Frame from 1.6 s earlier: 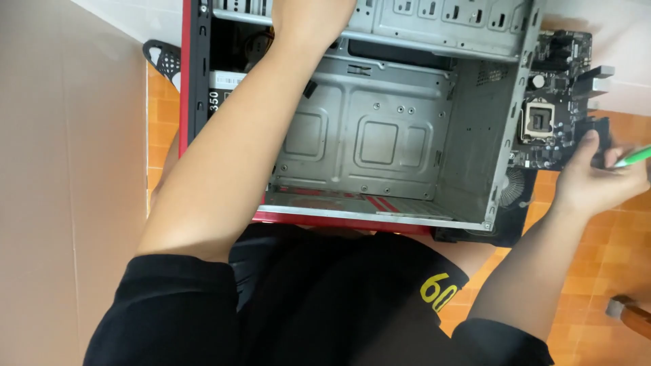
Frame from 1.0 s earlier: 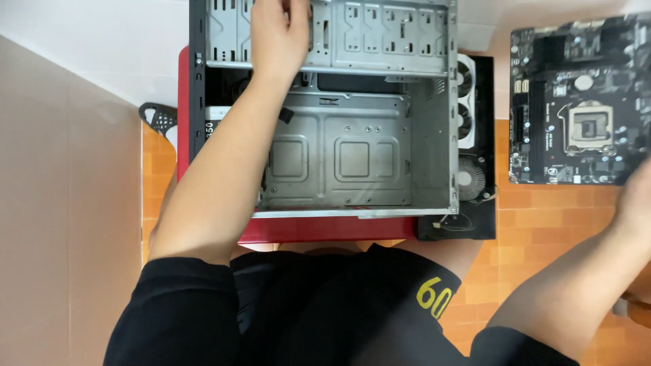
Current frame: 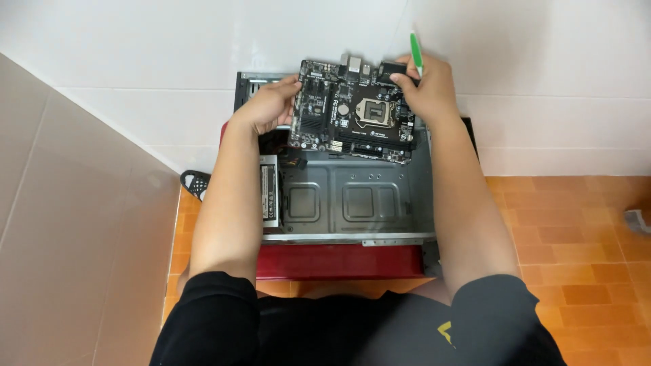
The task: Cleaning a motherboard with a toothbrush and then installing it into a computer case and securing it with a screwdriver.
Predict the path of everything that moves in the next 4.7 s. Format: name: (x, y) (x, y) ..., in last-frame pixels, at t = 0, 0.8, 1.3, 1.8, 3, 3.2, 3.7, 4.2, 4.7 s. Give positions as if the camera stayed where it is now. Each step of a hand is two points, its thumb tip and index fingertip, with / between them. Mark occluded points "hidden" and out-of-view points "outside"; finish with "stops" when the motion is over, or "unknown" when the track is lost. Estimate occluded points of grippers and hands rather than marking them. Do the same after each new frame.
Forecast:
green and white toothbrush: (418, 59) (399, 58) (400, 54) (395, 54) (438, 69) (430, 74) (424, 72) stops
power supply cable bundle: (286, 153) (286, 153) (286, 153) (286, 153) (284, 135) (281, 136) (284, 140) (297, 145) (290, 147)
left hand: (297, 85)/(304, 78) (303, 86)/(294, 85) (302, 83)/(297, 86) (306, 87)/(291, 88) (304, 180)/(300, 179) (302, 170)/(294, 164) (314, 178)/(304, 168) (299, 151)/(292, 146) (286, 143)/(273, 151)
right hand: (398, 80)/(422, 82) (381, 75)/(399, 76) (378, 74)/(396, 75) (375, 78)/(395, 79) (455, 51)/(430, 67) (440, 52)/(422, 74) (426, 51)/(414, 74) (433, 49)/(419, 71) (434, 51)/(418, 73)

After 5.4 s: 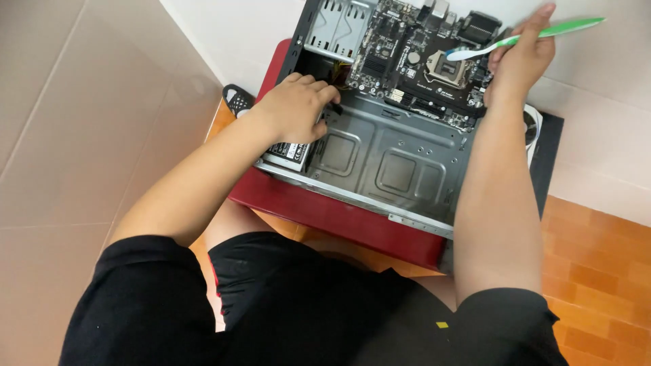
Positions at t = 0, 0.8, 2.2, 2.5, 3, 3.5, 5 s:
black motherboard: (425, 59) (425, 59) (410, 66) (406, 71) (401, 74) (399, 75) (396, 76)
green and white toothbrush: (525, 38) (524, 39) (514, 46) (511, 55) (517, 39) (492, 52) (482, 45)
power supply cable bundle: (337, 79) (338, 83) (324, 114) stops
left hand: (320, 124)/(332, 98) (327, 118)/(330, 110) (375, 13)/outside (370, 22)/(357, 6) (368, 22)/(356, 9) (360, 17)/(358, 15) (353, 18)/(355, 17)
right hand: (555, 13)/(521, 36) (549, 19)/(519, 39) (568, 28)/(498, 42) (565, 32)/(499, 41) (562, 12)/(507, 30) (517, 13)/(482, 45) (492, 25)/(485, 37)

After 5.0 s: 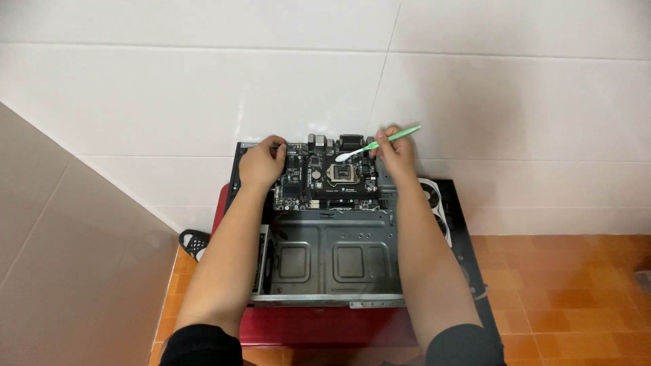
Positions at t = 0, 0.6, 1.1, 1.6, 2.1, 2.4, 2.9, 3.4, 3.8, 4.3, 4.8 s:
green and white toothbrush: (378, 143) (374, 151) (388, 143) (396, 138) (392, 139) (396, 138) (389, 141) (385, 141) (384, 144) (392, 134) (391, 134)
right hand: (379, 130)/(378, 138) (376, 134)/(372, 143) (394, 126)/(386, 137) (407, 122)/(400, 123) (405, 121)/(405, 122) (408, 122)/(406, 122) (404, 124)/(401, 126) (406, 122)/(401, 126) (403, 124)/(398, 130) (417, 121)/(410, 126) (415, 123)/(410, 128)

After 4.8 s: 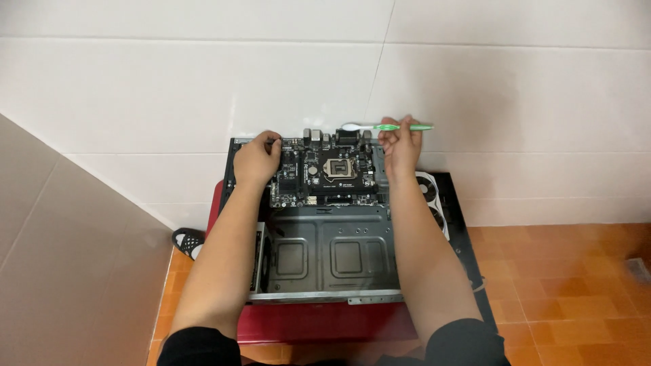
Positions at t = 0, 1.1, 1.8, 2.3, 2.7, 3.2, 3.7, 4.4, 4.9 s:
green and white toothbrush: (388, 127) (389, 128) (389, 132) (385, 128) (393, 130) (395, 131) (397, 132) (398, 129) (402, 130)
right hand: (412, 116)/(406, 121) (412, 117)/(405, 124) (410, 117)/(406, 122) (409, 115)/(403, 121) (419, 118)/(412, 122) (422, 120)/(415, 119) (425, 122)/(421, 118) (419, 118)/(411, 116) (425, 121)/(418, 120)

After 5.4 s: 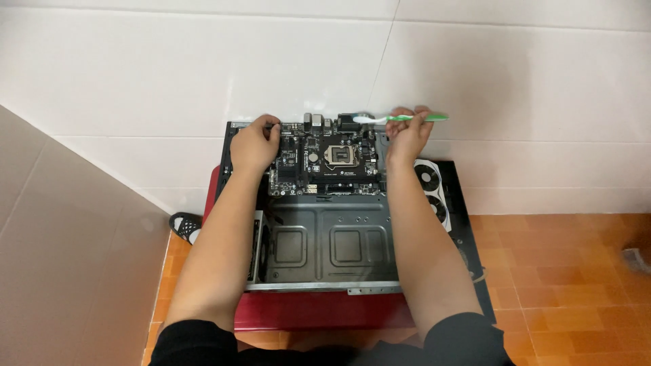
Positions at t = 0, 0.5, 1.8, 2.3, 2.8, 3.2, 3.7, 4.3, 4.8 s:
green and white toothbrush: (401, 118) (390, 121) (389, 115) (385, 118) (389, 120) (393, 118) (393, 123) (392, 114) (389, 116)
right hand: (426, 111)/(419, 107) (418, 109)/(407, 110) (412, 103)/(408, 110) (407, 103)/(403, 108) (414, 103)/(407, 109) (418, 104)/(407, 110) (418, 105)/(409, 111) stops

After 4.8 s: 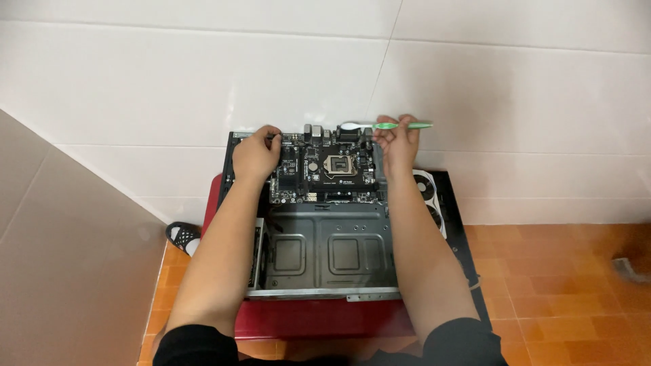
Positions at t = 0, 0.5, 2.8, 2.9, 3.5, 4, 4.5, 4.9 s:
green and white toothbrush: (387, 126) (380, 125) (379, 129) (377, 129) (373, 137) (387, 127) (394, 128) (393, 124)
left hand: (277, 140)/(278, 137) (277, 140)/(278, 137) outside (358, 314)/(353, 296) (281, 123)/(280, 127) (281, 131)/(279, 129) (278, 132)/(278, 133) (275, 134)/(277, 132)
right hand: (414, 117)/(408, 117) (407, 116)/(401, 115) (401, 106)/(385, 107) (397, 106)/(383, 107) (390, 111)/(383, 112) (403, 110)/(397, 109) (414, 111)/(405, 107) (415, 115)/(409, 112)

